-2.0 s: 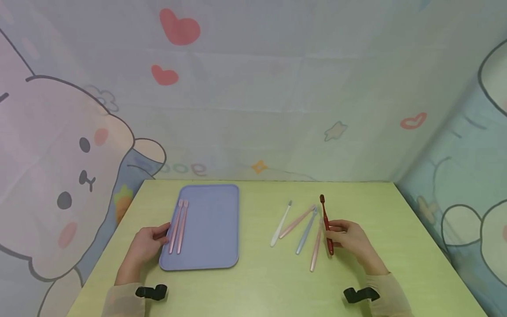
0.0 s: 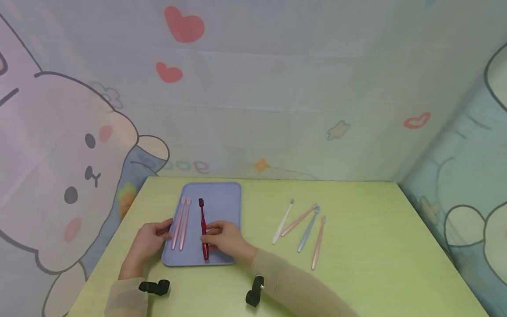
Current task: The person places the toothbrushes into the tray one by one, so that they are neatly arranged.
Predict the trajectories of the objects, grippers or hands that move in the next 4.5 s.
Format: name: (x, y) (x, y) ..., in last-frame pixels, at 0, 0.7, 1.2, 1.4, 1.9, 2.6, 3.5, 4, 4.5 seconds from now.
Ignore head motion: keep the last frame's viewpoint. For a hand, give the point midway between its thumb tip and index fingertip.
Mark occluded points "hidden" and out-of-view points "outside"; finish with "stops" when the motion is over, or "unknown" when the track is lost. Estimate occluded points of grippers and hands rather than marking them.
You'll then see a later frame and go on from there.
dark red toothbrush: (204, 228) (195, 223) stops
right hand: (204, 230) (196, 223) (195, 223) (195, 222) (194, 223) (194, 223) (194, 223) (194, 223) (206, 218)

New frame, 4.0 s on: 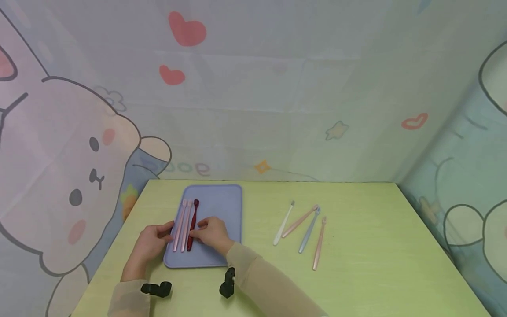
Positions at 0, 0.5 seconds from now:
right hand: (196, 225) (207, 219)

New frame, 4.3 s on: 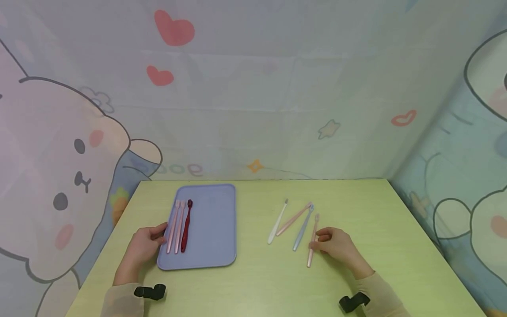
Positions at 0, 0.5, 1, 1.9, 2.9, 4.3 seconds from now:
pink toothbrush: (313, 240) (313, 240) (317, 239) (320, 239) (323, 238) (291, 232)
right hand: (308, 234) (308, 235) (311, 235) (314, 235) (316, 232) (288, 225)

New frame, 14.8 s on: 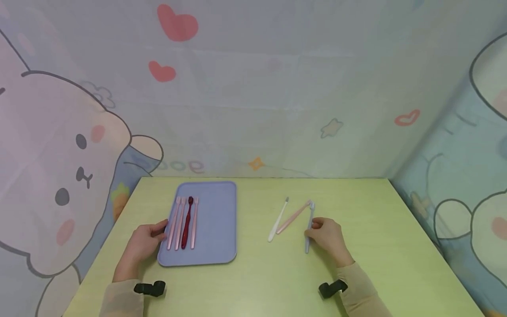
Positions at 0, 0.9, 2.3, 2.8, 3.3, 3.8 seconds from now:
light blue toothbrush: (310, 227) (315, 230) (306, 225) (289, 220) (271, 228) (245, 227)
right hand: (305, 222) (309, 225) (302, 218) (285, 216) (268, 222) (243, 222)

